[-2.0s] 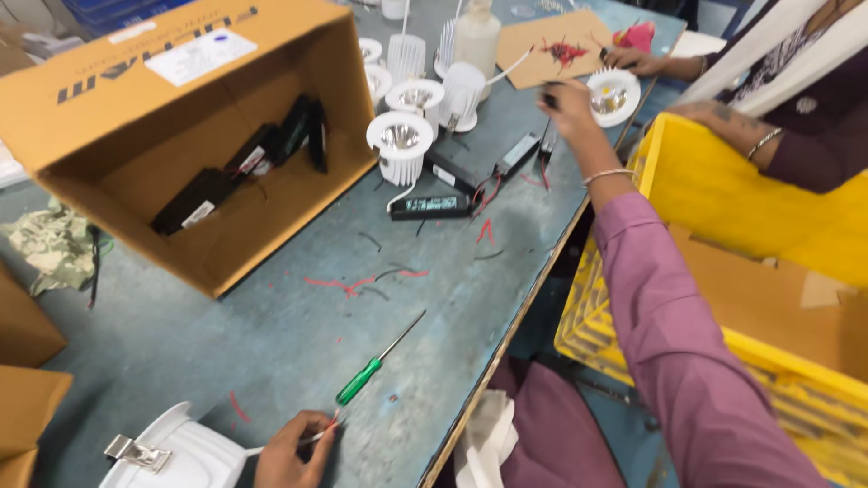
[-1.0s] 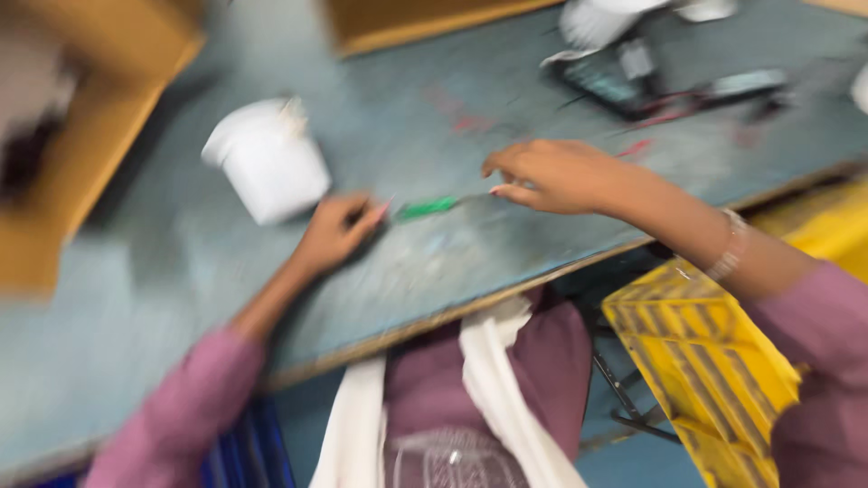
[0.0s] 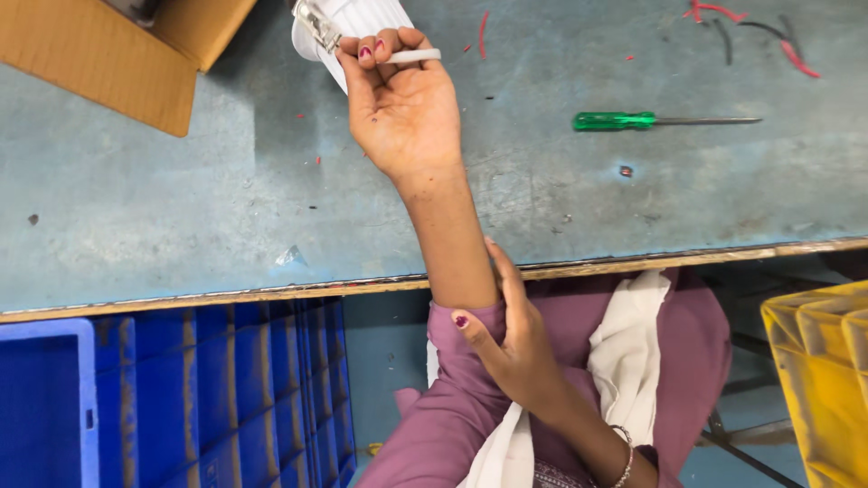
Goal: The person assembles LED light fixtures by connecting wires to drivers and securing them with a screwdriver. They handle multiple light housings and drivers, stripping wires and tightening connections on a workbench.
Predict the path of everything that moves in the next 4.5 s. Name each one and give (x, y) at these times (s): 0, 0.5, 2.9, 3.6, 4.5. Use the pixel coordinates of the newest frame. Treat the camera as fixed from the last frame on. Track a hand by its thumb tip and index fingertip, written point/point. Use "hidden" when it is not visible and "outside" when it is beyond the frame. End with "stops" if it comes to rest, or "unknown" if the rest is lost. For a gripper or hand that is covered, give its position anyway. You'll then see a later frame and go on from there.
white ribbed LED light housing with cable: (346, 27) (325, 65) (379, 92) (394, 86) (429, 91)
open cardboard box with white paper lining: (122, 47) (122, 47) (122, 47) (122, 47) outside
left hand: (372, 30)/(388, 22) (344, 60)/(359, 60) (421, 17)/(457, 50) (544, 115)/(549, 93) (572, 151)/(578, 103)
right hand: (460, 314)/(495, 242) (411, 310)/(481, 237) (414, 308)/(459, 216) (271, 58)/(257, 14) outside

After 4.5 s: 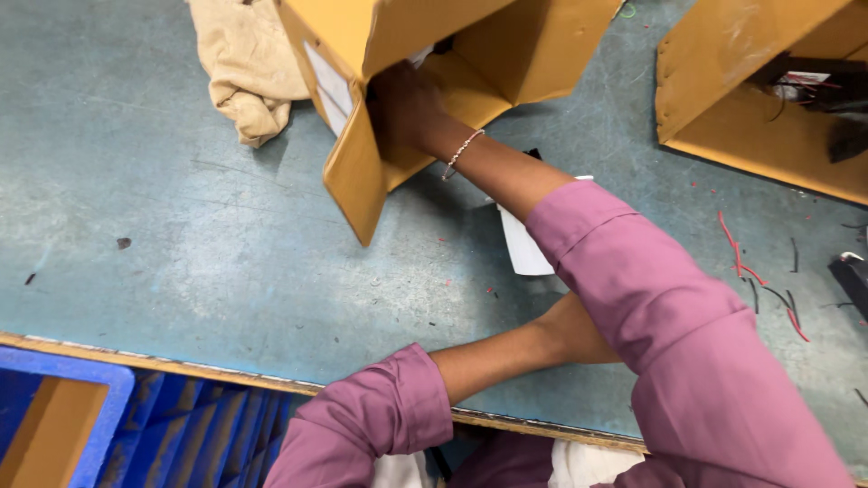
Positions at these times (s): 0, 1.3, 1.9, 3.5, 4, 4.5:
white ribbed LED light housing with cable: (529, 244) (553, 228) (554, 227) (561, 237) (556, 241) (590, 190)
open cardboard box with white paper lining: (434, 68) (433, 60) (439, 67) (414, 111) hidden hidden
left hand: (653, 345)/(662, 308) (647, 355)/(648, 325) (640, 350)/(636, 334) (638, 346)/(636, 339) (655, 355)/(662, 319) (645, 366)/(654, 327)
right hand: (356, 101)/(359, 68) (417, 66)/(423, 6) (437, 64)/(433, 18) (385, 78)/(386, 70) unknown

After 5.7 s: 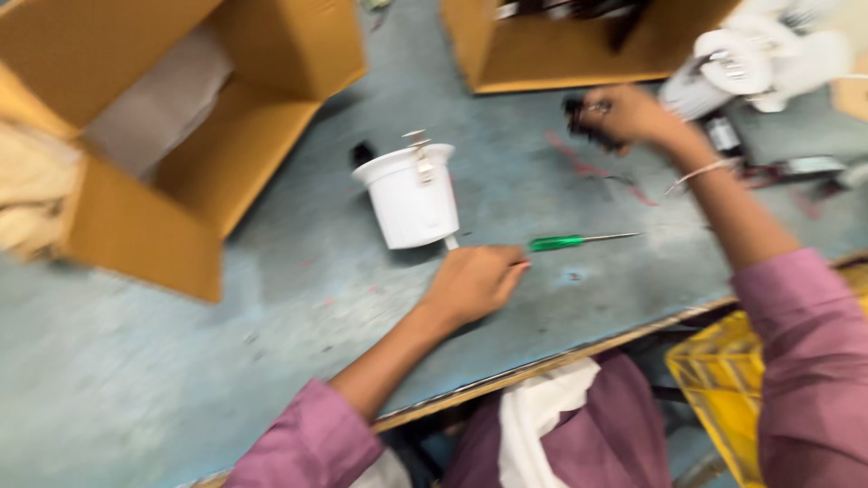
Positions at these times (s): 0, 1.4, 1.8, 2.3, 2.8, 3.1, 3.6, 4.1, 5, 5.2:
white ribbed LED light housing with cable: (411, 194) (398, 193) (379, 195) (372, 195) (364, 198) (366, 198) (391, 191) (406, 188) stops
bunch of small black plastic caps: (589, 119) (602, 154) (593, 152) (612, 154) stops
small black plastic cap: hidden hidden hidden (639, 227) (639, 227) (639, 227) (639, 227) (641, 226) (608, 175) (608, 175)
left hand: (525, 268)/(517, 265) (462, 273)/(458, 270) (445, 274)/(442, 269) (436, 275)/(431, 271) (432, 276)/(423, 274) (434, 276)/(425, 276) (460, 276)/(453, 275) (485, 278)/(478, 272) (497, 277)/(492, 269) (498, 277)/(495, 269)
right hand: (572, 112)/(573, 119) (596, 162)/(614, 152) (589, 182)/(597, 170) (682, 150)/(675, 147) outside outside/(857, 122) (702, 197)/(697, 191) (629, 235)/(643, 210) (662, 154)/(693, 112) (596, 131)/(613, 89)

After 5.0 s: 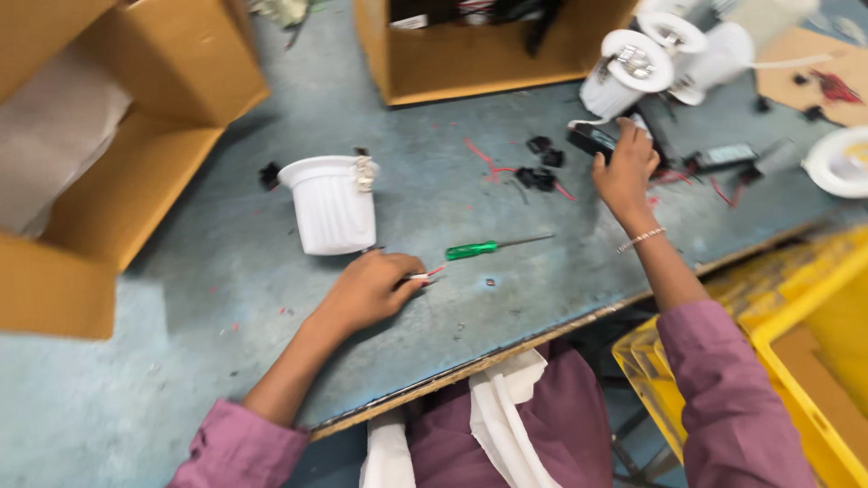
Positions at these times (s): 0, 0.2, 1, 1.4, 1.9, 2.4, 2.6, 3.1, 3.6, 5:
white ribbed LED light housing with cable: (332, 203) (334, 204) (346, 222) (339, 211) (352, 214) (351, 215) (341, 209) (329, 202) (347, 198) (353, 249)
green-handled screwdriver: (496, 245) (496, 245) (496, 245) (496, 245) (496, 245) (496, 245) (496, 245) (496, 245) (556, 207) (494, 364)
black LED driver with red and black wires: (542, 27) (542, 27) (542, 27) (542, 27) (543, 19) (560, 32) (617, 122) (485, 298) (499, 298) (499, 298)
small black plastic cap: (270, 175) (270, 175) (435, 148) (500, 137) hidden hidden hidden hidden hidden hidden
left hand: (423, 285)/(421, 278) (426, 285)/(424, 277) (432, 277)/(436, 260) (431, 279)/(433, 270) (432, 285)/(436, 280) (430, 288)/(436, 282) (426, 288)/(433, 281) (430, 275)/(428, 264) (427, 263)/(425, 251) (445, 317)/(448, 314)
right hand: (591, 152)/(614, 111) (520, 135)/(530, 94) (247, 183)/(220, 170) (479, 142)/(487, 135) (547, 36)/(527, 9) (581, 39)/(587, 11) (612, 133)/(617, 108) (477, 316)/(488, 288) (541, 223)/(546, 210) (466, 336)/(469, 327)

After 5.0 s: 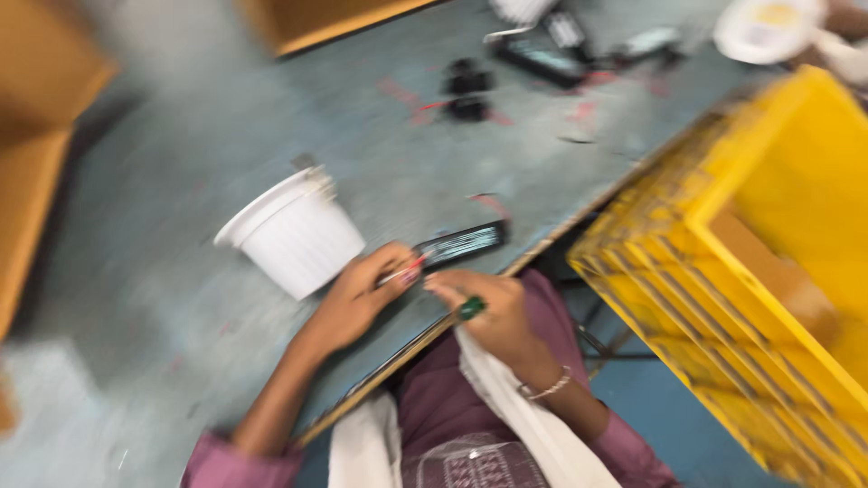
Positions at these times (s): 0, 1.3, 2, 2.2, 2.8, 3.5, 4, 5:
white ribbed LED light housing with cable: (292, 233) (289, 232) (292, 234) (294, 232) (304, 232) (307, 234) stops
green-handled screwdriver: (469, 310) (457, 294) (469, 276) (504, 260) (542, 240) (523, 249) (517, 248) (510, 244)
left hand: (410, 278)/(412, 274) (408, 281)/(404, 280) (412, 279)/(407, 276) (404, 267)/(403, 263) (399, 265)/(404, 251) (397, 276)/(407, 251) (402, 272)/(410, 248) (412, 268)/(407, 258)
right hand: (436, 292)/(436, 282) (424, 289)/(430, 283) (437, 279)/(447, 288) (481, 259)/(481, 263) (586, 218)/(560, 264) (556, 234)/(549, 264) (547, 232)/(541, 263) (528, 221)/(532, 258)

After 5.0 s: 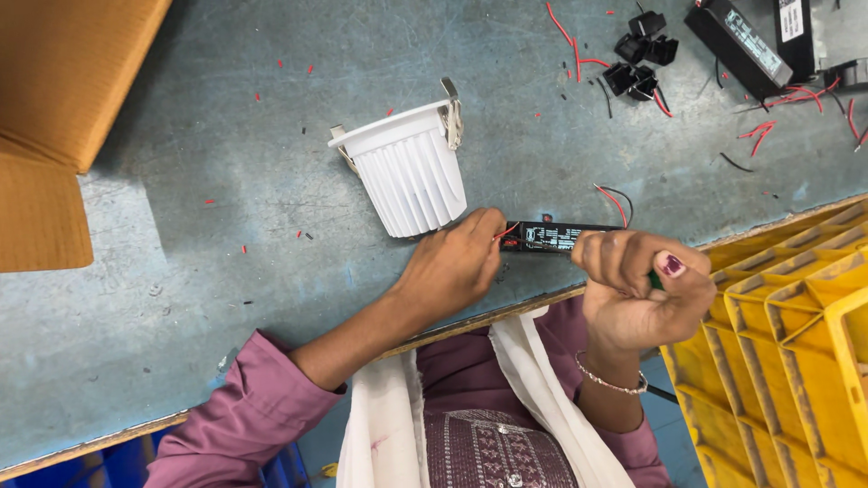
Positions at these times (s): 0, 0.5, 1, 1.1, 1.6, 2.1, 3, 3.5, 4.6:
green-handled screwdriver: (624, 268) (623, 269) (624, 268) (623, 270) (636, 271) (622, 275) (612, 274) stops
left hand: (495, 244)/(495, 232) (497, 243)/(493, 232) (502, 240)/(497, 229) (504, 241)/(498, 229) (503, 239)/(498, 232) (501, 240)/(497, 231) (505, 255)/(517, 238) (504, 257)/(506, 244) (501, 256)/(508, 241)
right hand: (675, 263)/(648, 298) (674, 264)/(646, 296) (678, 263)/(650, 297) (677, 265)/(650, 298) (704, 270)/(663, 303) (703, 287)/(664, 313) (684, 281)/(657, 314) stops

